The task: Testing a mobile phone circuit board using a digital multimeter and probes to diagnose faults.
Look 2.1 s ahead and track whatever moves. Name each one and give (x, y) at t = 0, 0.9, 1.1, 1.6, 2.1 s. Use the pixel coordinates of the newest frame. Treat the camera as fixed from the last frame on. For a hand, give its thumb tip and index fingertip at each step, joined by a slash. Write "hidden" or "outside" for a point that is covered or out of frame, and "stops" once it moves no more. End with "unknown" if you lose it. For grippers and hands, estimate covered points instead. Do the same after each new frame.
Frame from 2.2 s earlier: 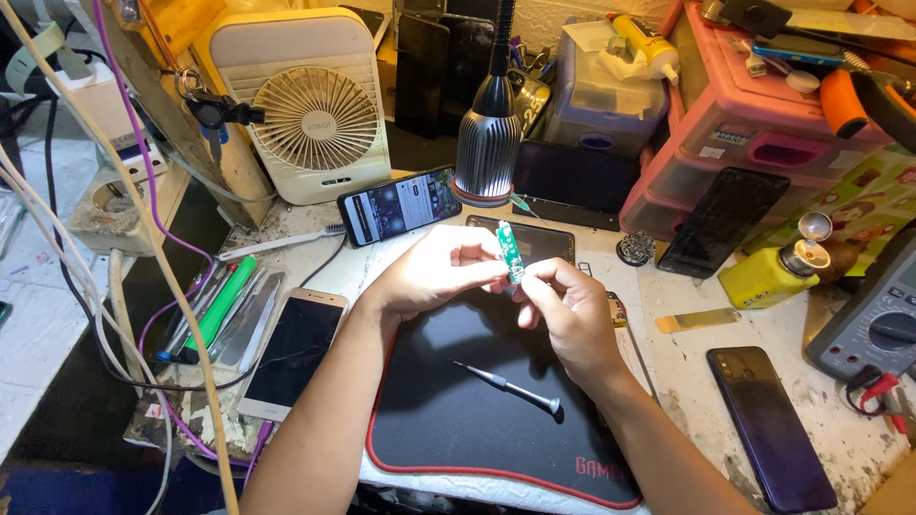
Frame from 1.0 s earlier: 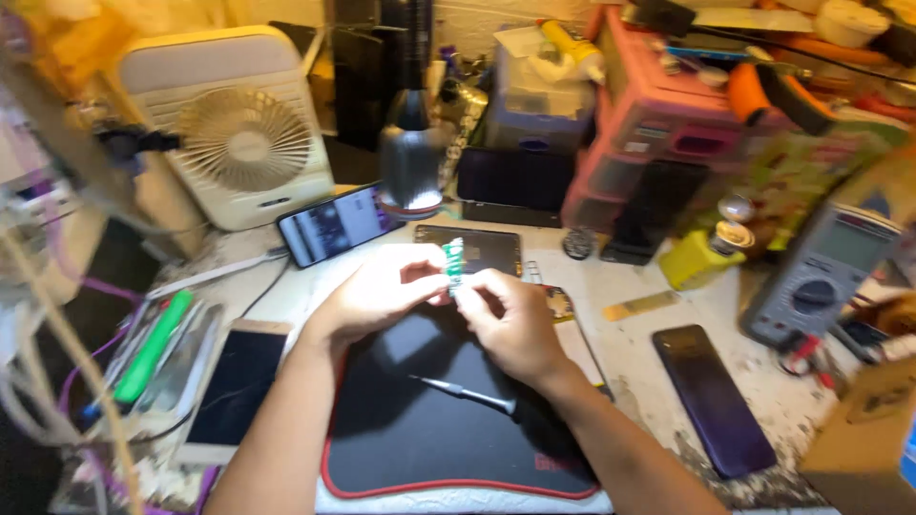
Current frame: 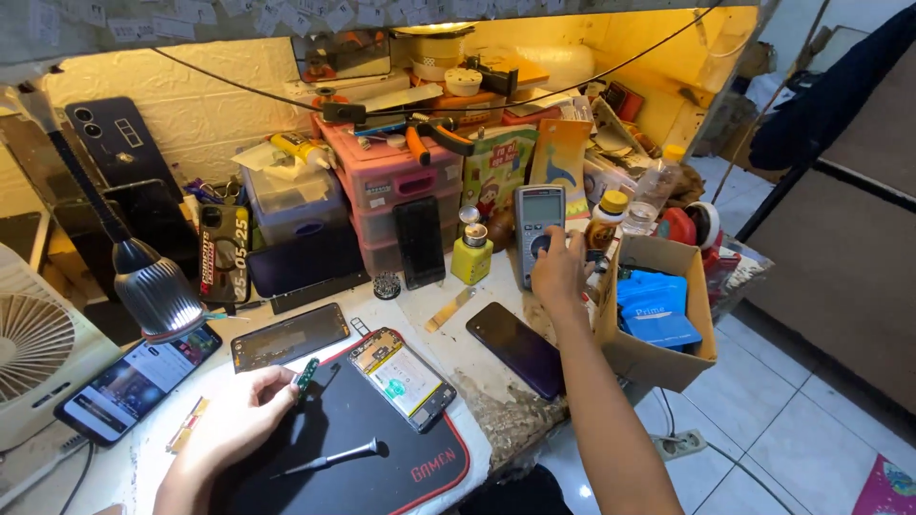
right hand: (543, 253)/(544, 234) (541, 243)/(549, 245) (542, 245)/(549, 249) (545, 253)/(552, 259) (551, 255)/(559, 254)

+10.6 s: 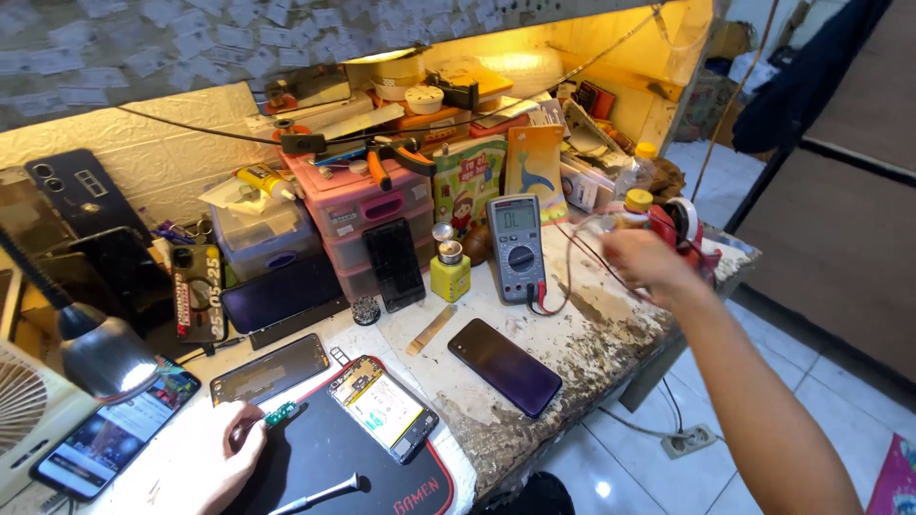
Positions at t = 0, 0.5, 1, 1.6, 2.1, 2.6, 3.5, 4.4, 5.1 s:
small green circuit board: hidden hidden (299, 424) (325, 427) (325, 427) (325, 427) (325, 427) (325, 427) (302, 436)
multimeter probe with red lead: hidden (860, 139) (596, 328) (319, 425) (299, 434) (327, 437) (283, 490) (279, 457) (196, 456)
multimeter probe with black lead: hidden (820, 206) hidden hidden (338, 374) (325, 389) (296, 424) (345, 363) (345, 401)
right hand: (602, 243)/(602, 260) (819, 161)/(804, 159) (602, 328)/(582, 333) (258, 418)/(248, 421) (327, 382)/(304, 348) unknown

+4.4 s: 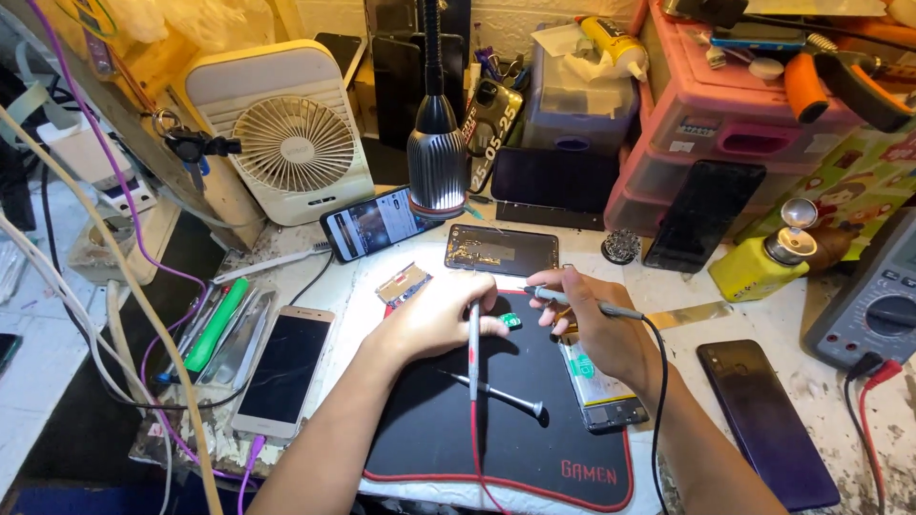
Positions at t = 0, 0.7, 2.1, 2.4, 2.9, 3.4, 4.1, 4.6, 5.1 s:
small green circuit board: (508, 322) (487, 327) (485, 330) (483, 331) (491, 319) stops
multimeter probe with red lead: (474, 343) (417, 297) (395, 293) (415, 304) (420, 298) (427, 310) (437, 321) stops
multimeter probe with black lead: (584, 303) (563, 342) (551, 348) (553, 351) (559, 340) stops
left hand: (506, 330)/(484, 307) (475, 306)/(471, 306) (456, 257)/(462, 284) (473, 269)/(472, 296) (473, 278)/(494, 287) (475, 338)/(474, 337) (478, 349)/(477, 345) (481, 348)/(481, 341) (472, 347)/(478, 343)
right hand: (568, 269)/(531, 283) (517, 322)/(496, 330) (517, 328)/(508, 348) (518, 329)/(508, 343) (514, 322)/(501, 334) (510, 330)/(495, 338) (509, 325)/(499, 340) (514, 324)/(505, 343) (510, 324)/(498, 336)

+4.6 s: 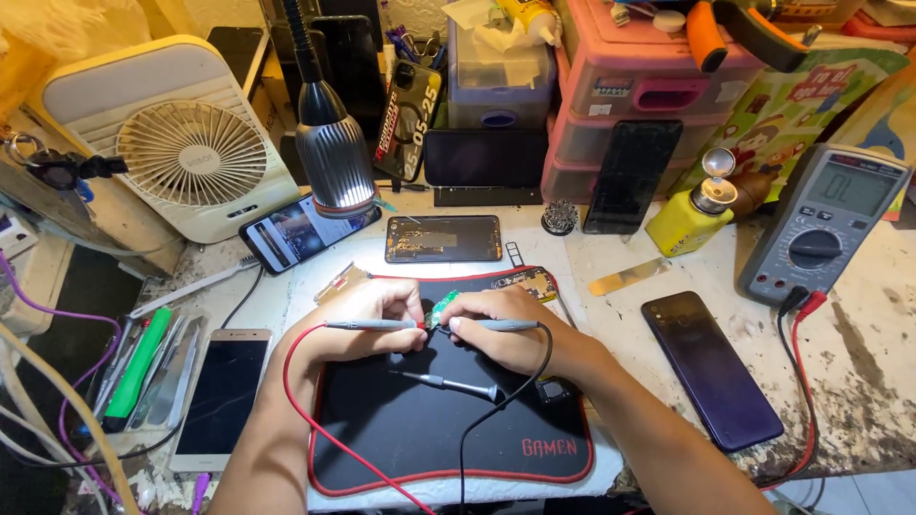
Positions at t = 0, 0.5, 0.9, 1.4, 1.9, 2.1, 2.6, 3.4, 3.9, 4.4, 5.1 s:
multimeter probe with red lead: (375, 325) (376, 320) (376, 322) (374, 321) (379, 314) (377, 312) (371, 310) (369, 309) (368, 311) (363, 305) (371, 312)
left hand: (425, 342)/(425, 334) (416, 342)/(423, 336) (416, 343)/(424, 339) (422, 343)/(421, 342) (423, 334)/(421, 334) (421, 336)/(424, 337) (425, 334)/(427, 332) (419, 333)/(421, 332) (427, 332)/(427, 335) (417, 321)/(414, 320) (427, 321)/(424, 319)
right hand: (451, 313)/(446, 333) (449, 313)/(440, 327) (447, 316)/(437, 329) (449, 317)/(444, 331) (455, 318)/(452, 334) (451, 313)/(448, 336) (448, 317)/(442, 335) (442, 321)/(431, 333) (452, 322)/(441, 333) (456, 311)/(447, 326) (467, 296)/(455, 308)

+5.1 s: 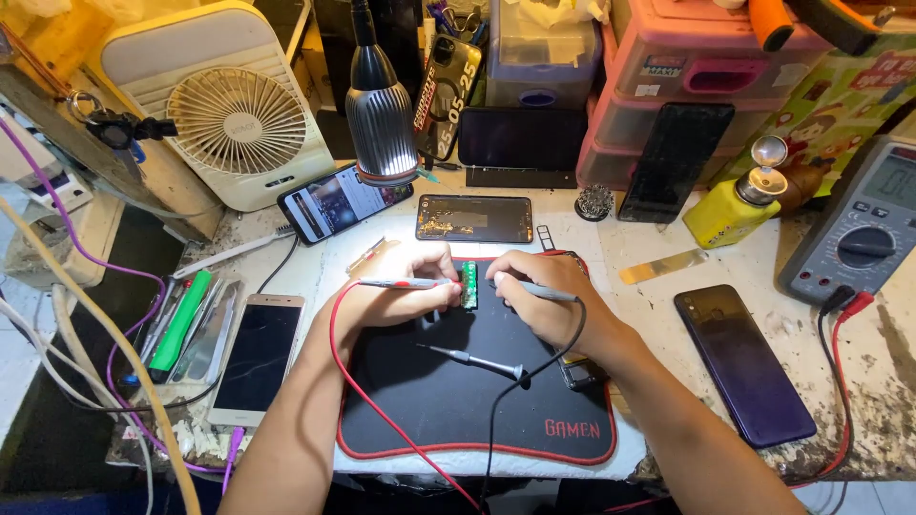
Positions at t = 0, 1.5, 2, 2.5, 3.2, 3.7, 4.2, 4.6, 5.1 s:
multimeter probe with red lead: (405, 283) (419, 286) stops
multimeter probe with black lead: (540, 292) (536, 303) (537, 305) (536, 342) (531, 345) (525, 351) (538, 335) stops
left hand: (459, 296)/(457, 294) (468, 298)/(458, 297) (472, 299)/(457, 299) (469, 299)/(458, 298) (470, 298)/(459, 299) (477, 301)/(465, 306) (472, 297)/(461, 298) stops
right hand: (501, 273)/(488, 285) (495, 288)/(486, 307) (495, 288)/(485, 310) (502, 321)/(484, 311) (498, 323)/(479, 312) (498, 328)/(482, 314) (504, 318)/(483, 307) (497, 316)/(476, 307) (497, 315)/(476, 304)

